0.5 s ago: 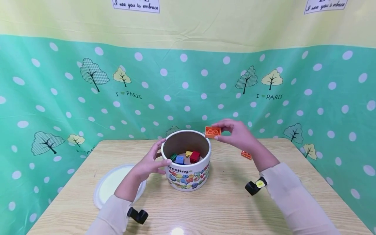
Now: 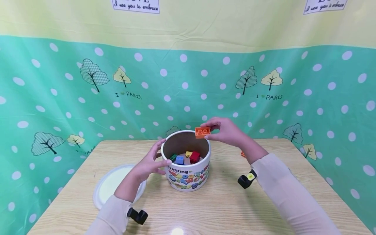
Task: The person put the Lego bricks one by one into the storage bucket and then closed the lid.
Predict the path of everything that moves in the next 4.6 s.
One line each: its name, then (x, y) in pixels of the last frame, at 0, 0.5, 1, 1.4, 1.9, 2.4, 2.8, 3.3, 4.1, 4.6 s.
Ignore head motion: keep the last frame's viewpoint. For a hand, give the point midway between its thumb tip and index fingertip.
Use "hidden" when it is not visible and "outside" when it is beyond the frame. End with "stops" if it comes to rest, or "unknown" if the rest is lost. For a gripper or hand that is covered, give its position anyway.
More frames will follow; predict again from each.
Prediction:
orange Lego brick: (202, 133) (195, 132) (195, 133) (192, 136) (191, 162) stops
right hand: (201, 133) (193, 132) (193, 133) (191, 136) (193, 134) (199, 134) (207, 135) (223, 136) (244, 142) (249, 146)

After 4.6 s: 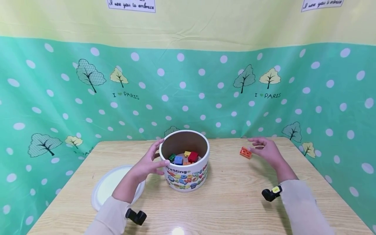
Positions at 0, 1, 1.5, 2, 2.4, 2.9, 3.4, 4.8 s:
orange Lego brick: (246, 153) (246, 152) (245, 152) (241, 151) (239, 149) (235, 143) (229, 138) (194, 132)
right hand: (248, 146) (248, 153) (248, 153) (244, 152) (242, 150) (238, 143) (232, 138) (197, 131)

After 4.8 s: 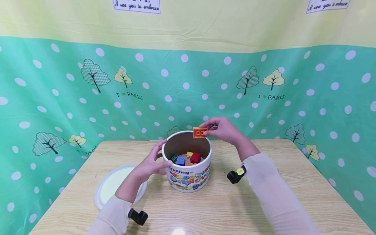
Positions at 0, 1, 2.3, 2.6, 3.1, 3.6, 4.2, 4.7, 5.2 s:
orange Lego brick: (200, 133) (194, 161) stops
left hand: (167, 152) (167, 151) (153, 159) (145, 163) (123, 169) (101, 174) (86, 182) (84, 190) (91, 195)
right hand: (200, 131) (194, 135) (194, 140) (194, 144) (182, 163) (162, 179) (143, 184) (141, 183) (140, 186)

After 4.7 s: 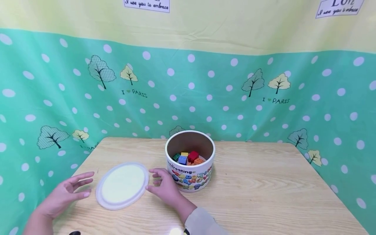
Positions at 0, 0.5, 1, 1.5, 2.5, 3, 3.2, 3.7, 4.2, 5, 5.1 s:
round white bucket lid: (123, 186) (123, 186) (122, 187) (116, 179) (124, 164) (140, 159) (151, 158) (173, 151) (184, 138) (191, 140) (192, 141)
left hand: (87, 185) (93, 190) (94, 190) (84, 181) (89, 163) (105, 157) (117, 155) (140, 150) (151, 142) (163, 139) (164, 141)
right hand: (144, 181) (143, 184) (142, 183) (137, 181) (148, 172) (165, 166) (177, 161) (202, 151) (214, 137) stops

